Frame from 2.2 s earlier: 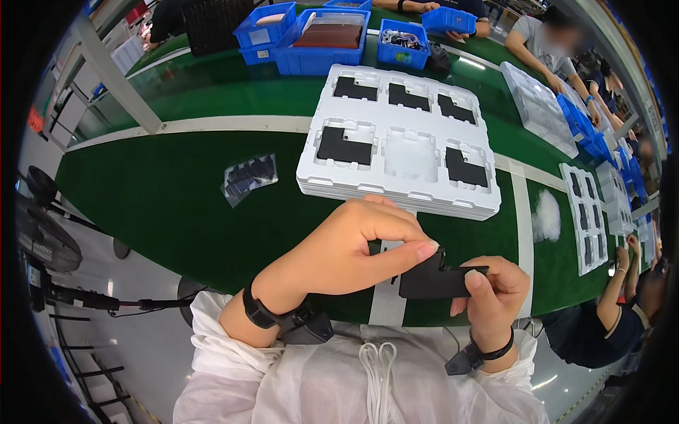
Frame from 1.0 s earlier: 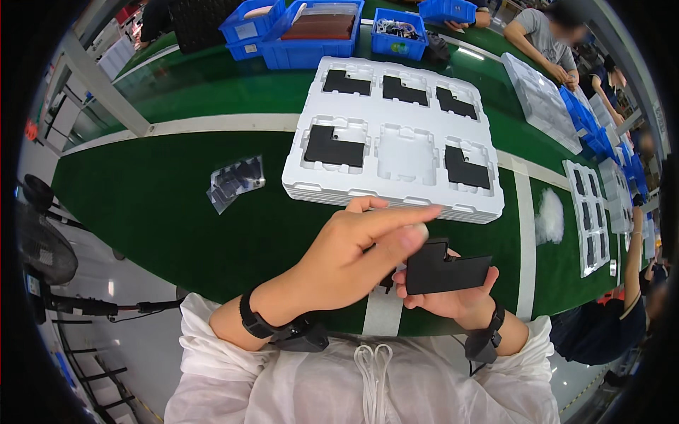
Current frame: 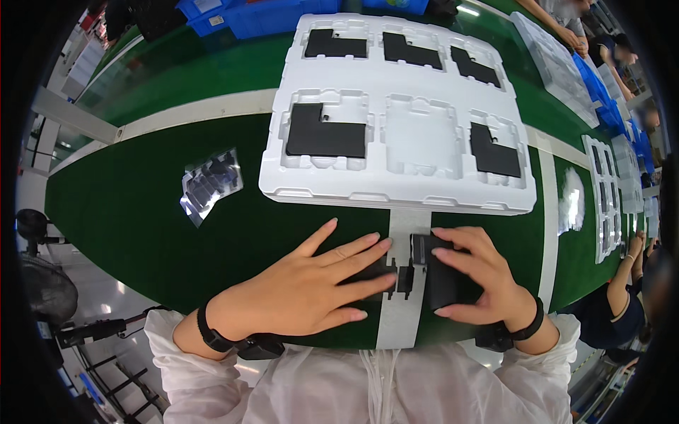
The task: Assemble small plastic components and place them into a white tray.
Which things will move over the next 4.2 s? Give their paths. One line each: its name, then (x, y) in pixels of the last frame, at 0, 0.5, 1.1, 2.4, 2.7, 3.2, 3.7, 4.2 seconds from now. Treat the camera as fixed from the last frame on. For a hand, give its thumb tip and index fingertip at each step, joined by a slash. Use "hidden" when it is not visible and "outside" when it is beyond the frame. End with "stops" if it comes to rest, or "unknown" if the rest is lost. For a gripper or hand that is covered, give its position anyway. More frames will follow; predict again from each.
black L-shaped battery: (443, 273) (441, 285) (433, 285) (432, 285) (432, 285) (430, 285) (428, 281) (431, 280)
small black adhesive tab: (403, 279) (396, 263) (399, 270) hidden (400, 271) (399, 270) (397, 266) (400, 257)
left hand: (363, 318)/(390, 282) (363, 332)/(394, 290) (361, 328)/(391, 287) unknown
right hand: (442, 310)/(438, 253) (438, 320)/(431, 271) (433, 315)/(427, 270) (434, 315)/(425, 274) (433, 314)/(425, 273) (435, 317)/(426, 272) stops

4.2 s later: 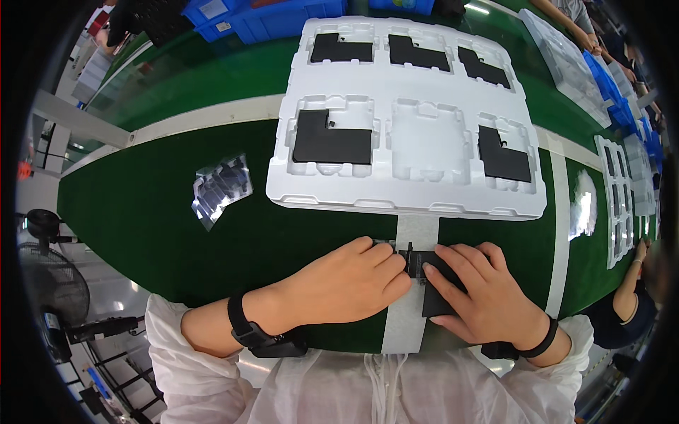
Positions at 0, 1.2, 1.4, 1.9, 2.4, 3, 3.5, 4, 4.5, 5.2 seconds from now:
black L-shaped battery: (439, 284) (623, 277) (605, 274) hidden (568, 401) (580, 395) (573, 382) (580, 361) (589, 304) (604, 293)
small black adhesive tab: (411, 261) (636, 126) (603, 104) hidden hidden hidden hidden hidden hidden hidden
right hand: (439, 320)/(436, 272) (640, 241)/(629, 201) (620, 265)/(614, 229) (570, 279)/(412, 386) (604, 330)/(598, 293) unknown

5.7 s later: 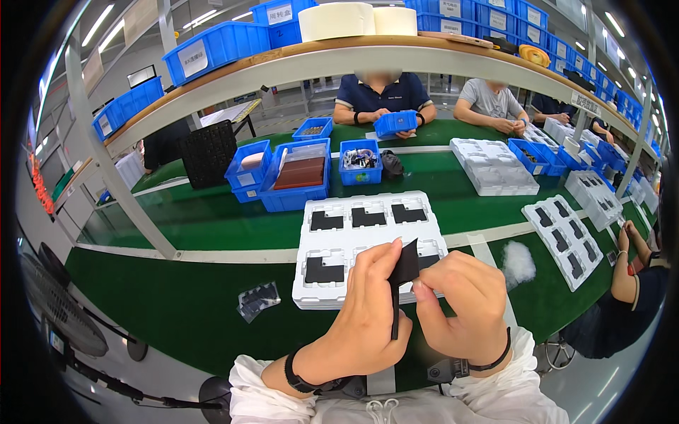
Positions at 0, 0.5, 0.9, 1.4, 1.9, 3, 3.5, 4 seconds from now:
black L-shaped battery: (401, 276) (413, 274) (397, 296) (395, 297) (386, 288) (390, 296) (405, 313) (376, 278)
left hand: (393, 310)/(395, 240) (385, 309)/(408, 241) (383, 327)/(417, 256) (384, 339)/(416, 259) (388, 327)/(404, 235) (418, 341)/(395, 243) (371, 323)/(374, 227) (349, 279)/(338, 251)
right hand: (422, 283)/(427, 280) (425, 289)/(431, 283) (427, 273)/(445, 258) (409, 282)/(437, 224) (408, 270)/(395, 244) (402, 278)/(405, 283) (396, 278)/(391, 315) (435, 262)/(399, 260)

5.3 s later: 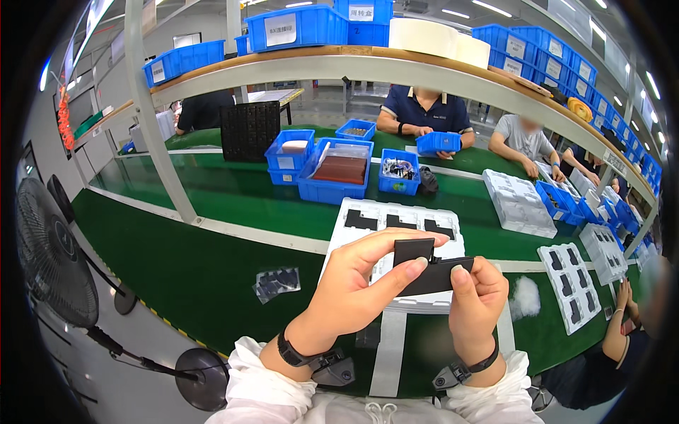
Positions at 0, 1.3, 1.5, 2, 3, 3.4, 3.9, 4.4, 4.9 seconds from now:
black L-shaped battery: (426, 272) (401, 272) stops
clear backing film: hidden hidden hidden (395, 338) (522, 292) (521, 287) (525, 290) hidden hidden
left hand: (421, 267)/(432, 239) (374, 348)/(380, 321) (371, 348)/(377, 324) (393, 344)/(395, 305) (385, 343)/(382, 322) (379, 338)/(372, 323) (383, 339)/(376, 324) (385, 329)/(382, 319) (385, 321)/(384, 315)
right hand: (453, 270)/(450, 276) (417, 273)/(437, 284) (412, 297)/(427, 310) (415, 334)/(422, 329) (514, 305)/(520, 307) (520, 285)/(529, 282) (526, 291)/(531, 285) (462, 272)/(460, 269) (470, 274)/(472, 270)

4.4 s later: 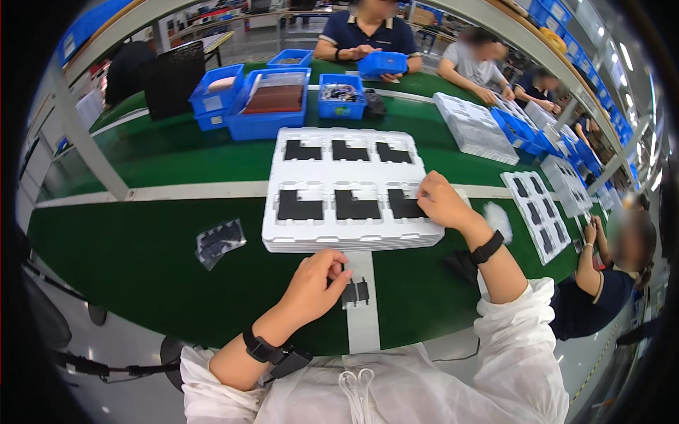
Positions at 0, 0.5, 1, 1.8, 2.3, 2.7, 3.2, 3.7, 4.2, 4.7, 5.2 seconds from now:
black L-shaped battery: (405, 206) (408, 211) (363, 274) (371, 262) (373, 270) (373, 273) (377, 271) (373, 273) (388, 279) (397, 275) (386, 295)
left hand: (348, 275)/(343, 264) (346, 267)/(344, 260) (350, 237)/(366, 230) (349, 254)/(370, 237) (353, 259)/(375, 253) (342, 265)/(372, 254) (368, 279)/(369, 237) (362, 278)/(367, 243) (378, 285)/(378, 245) (338, 314)/(349, 294) (339, 337)/(356, 310)
right hand: (423, 199)/(421, 197) (438, 202)/(439, 197) (403, 247)/(398, 247) (407, 255)/(401, 258) (403, 266)/(397, 265) (403, 270)/(396, 270) (407, 265)/(400, 266) (390, 276)/(392, 258) (449, 280)/(388, 286) (418, 317)/(400, 274) (398, 329)/(382, 297)

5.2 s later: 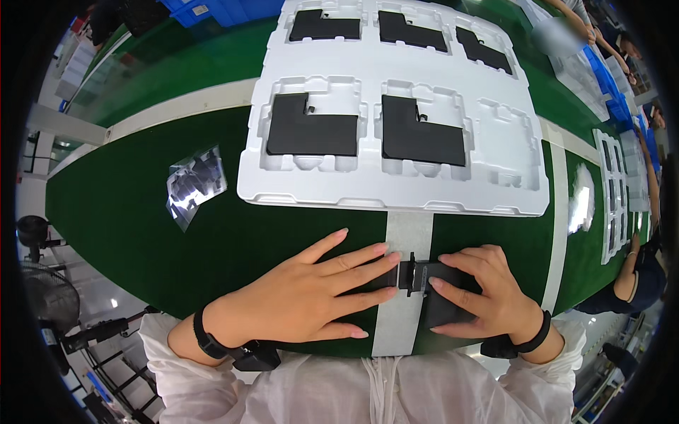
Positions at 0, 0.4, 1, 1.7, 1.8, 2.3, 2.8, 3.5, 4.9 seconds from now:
black L-shaped battery: (446, 296) (445, 298) (444, 298) (443, 299) (443, 299) (441, 298) (441, 295) (500, 296) hidden
small black adhesive tab: (406, 275) (407, 280) (407, 282) hidden hidden hidden (408, 274) (485, 275) hidden
right hand: (443, 325)/(436, 284) (440, 327)/(436, 288) (440, 329)/(437, 289) (440, 327)/(435, 290) (440, 328)/(435, 290) (442, 330)/(436, 287) (438, 331)/(436, 283) (562, 305)/(499, 274) unknown

